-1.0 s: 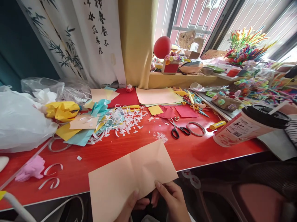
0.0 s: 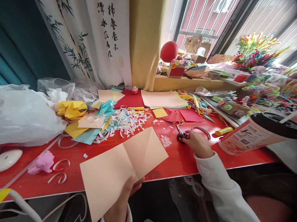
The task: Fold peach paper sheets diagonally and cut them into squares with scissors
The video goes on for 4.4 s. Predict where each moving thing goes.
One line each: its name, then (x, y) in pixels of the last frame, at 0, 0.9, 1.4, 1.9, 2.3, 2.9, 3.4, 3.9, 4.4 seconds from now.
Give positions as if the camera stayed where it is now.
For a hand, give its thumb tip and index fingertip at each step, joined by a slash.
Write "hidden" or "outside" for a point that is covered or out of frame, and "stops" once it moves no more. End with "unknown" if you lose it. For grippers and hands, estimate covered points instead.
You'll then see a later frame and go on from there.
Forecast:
black-handled scissors: (182, 134) (173, 155) (174, 173) (156, 180) (157, 180) (157, 179) stops
peach paper sheet: (123, 168) (127, 149) (135, 140) (140, 140) (141, 142) (140, 142) (141, 142) (141, 142) (142, 141)
left hand: (138, 173)/(133, 167) (131, 154)/(121, 148) (132, 146)/(141, 160) (135, 151)/(143, 177) (135, 151)/(143, 177) (135, 151)/(142, 175) (135, 152)/(142, 174) (135, 152)/(143, 175) (138, 149)/(145, 175)
right hand: (182, 138)/(184, 133) (178, 154)/(168, 150) (180, 193)/(166, 171) (151, 195)/(144, 177) (149, 191)/(145, 178) (149, 191)/(144, 176) (148, 191)/(145, 180) (147, 191)/(144, 181) (146, 189)/(147, 179)

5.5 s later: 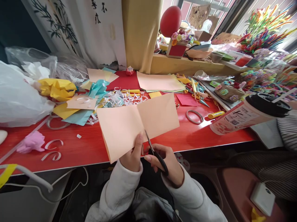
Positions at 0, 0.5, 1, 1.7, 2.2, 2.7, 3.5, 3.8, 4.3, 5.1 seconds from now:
black-handled scissors: (155, 154) (154, 153) (153, 152) (153, 150) (151, 149) (151, 146) (166, 151) (165, 150) (163, 148) (160, 144)
peach paper sheet: (138, 123) (139, 124) (141, 125) (136, 128) (133, 129) (131, 130) (146, 138) stops
left hand: (142, 135)/(142, 155) (142, 136)/(144, 153) (141, 137)/(145, 139) (142, 139)/(144, 137) unknown
right hand: (142, 160)/(145, 155) (141, 157)/(145, 154) (140, 156)/(146, 145) (141, 155)/(155, 143) (141, 155)/(156, 144) (141, 153)/(158, 143) (160, 161)/(170, 146) (158, 158)/(168, 146) (154, 155)/(167, 145) (151, 152)/(164, 143)

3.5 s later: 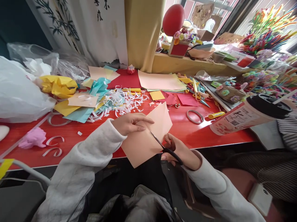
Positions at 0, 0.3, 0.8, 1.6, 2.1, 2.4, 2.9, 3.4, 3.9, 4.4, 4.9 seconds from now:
black-handled scissors: (165, 150) (164, 149) (162, 146) (160, 143) (159, 143) (159, 143) (156, 140) (156, 141) (155, 141) (166, 145) (197, 156)
peach paper sheet: (146, 137) (147, 137) (146, 136) (144, 137) (144, 139) (143, 140) (142, 142) (142, 147) (142, 148) (138, 143) (137, 149)
left hand: (147, 129)/(155, 124) (147, 131)/(156, 125) (148, 128)/(154, 123) (144, 130)/(154, 124) (145, 130)/(154, 124) (145, 131)/(154, 124) (146, 133)/(154, 125) (148, 135)/(155, 126) (148, 136)/(155, 127) (144, 124)/(145, 118) (131, 131)/(127, 120)
right hand: (159, 159)/(170, 145) (157, 157)/(167, 144) (153, 153)/(166, 144) (150, 151)/(163, 142) (151, 151)/(161, 140) (149, 150)/(162, 140) (147, 148)/(159, 139) (148, 147)/(160, 139) (147, 145)/(158, 139) (161, 151)/(164, 142) (188, 155)/(183, 146)

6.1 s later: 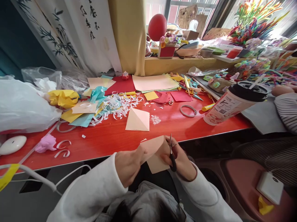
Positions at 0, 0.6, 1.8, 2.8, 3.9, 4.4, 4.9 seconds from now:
black-handled scissors: (172, 155) (178, 140) (170, 163) (166, 167) (163, 167) (162, 165) (161, 165)
peach paper sheet: (155, 154) (151, 145) (140, 149) (136, 152) (138, 155) stops
right hand: (160, 158)/(161, 138) (163, 140)/(167, 133) (161, 174)/(159, 167) (157, 178)/(166, 175) (155, 178)/(163, 175) (155, 175)/(154, 150) (154, 175)/(153, 151)

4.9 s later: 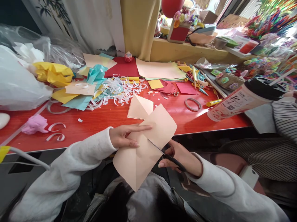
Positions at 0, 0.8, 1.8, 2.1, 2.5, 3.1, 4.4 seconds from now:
peach paper sheet: (144, 147) (145, 147) (145, 149) (145, 149) (146, 151) (147, 154) (144, 165)
left hand: (140, 147)/(152, 127) (141, 147)/(152, 128) (142, 149)/(153, 128) (143, 150)/(154, 129) (144, 150)/(155, 130) (145, 153)/(156, 132) (145, 151)/(156, 136)
right hand: (158, 165)/(156, 141) (157, 163)/(155, 140) (154, 162)/(152, 142) (153, 162)/(151, 142) (154, 161)/(149, 145) stops

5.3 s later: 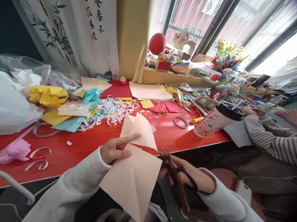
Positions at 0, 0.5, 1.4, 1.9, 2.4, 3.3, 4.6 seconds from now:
black-handled scissors: (173, 168) (174, 137) (182, 150) (189, 143) (177, 138) (157, 129) (170, 147)
peach paper sheet: (132, 179) (129, 171) (159, 151) (169, 139) (171, 126) (174, 106) (174, 106)
folded peach paper piece with diagonal crease: (128, 125) (128, 125) (128, 125) (128, 125) (135, 128) (144, 138) (139, 130)
peach paper square: (143, 132) (157, 132) (160, 147) (170, 137) (171, 125) (174, 106) (174, 106)
left hand: (134, 153)/(139, 136) (133, 153)/(135, 132) (151, 135)/(143, 128) (151, 129)/(147, 123) (133, 128)/(121, 120) (139, 126)/(140, 127) (140, 132)/(139, 121)
right hand: (173, 174)/(158, 153) (161, 137)/(164, 130) (170, 150)/(176, 142) (178, 136)/(183, 133) unknown

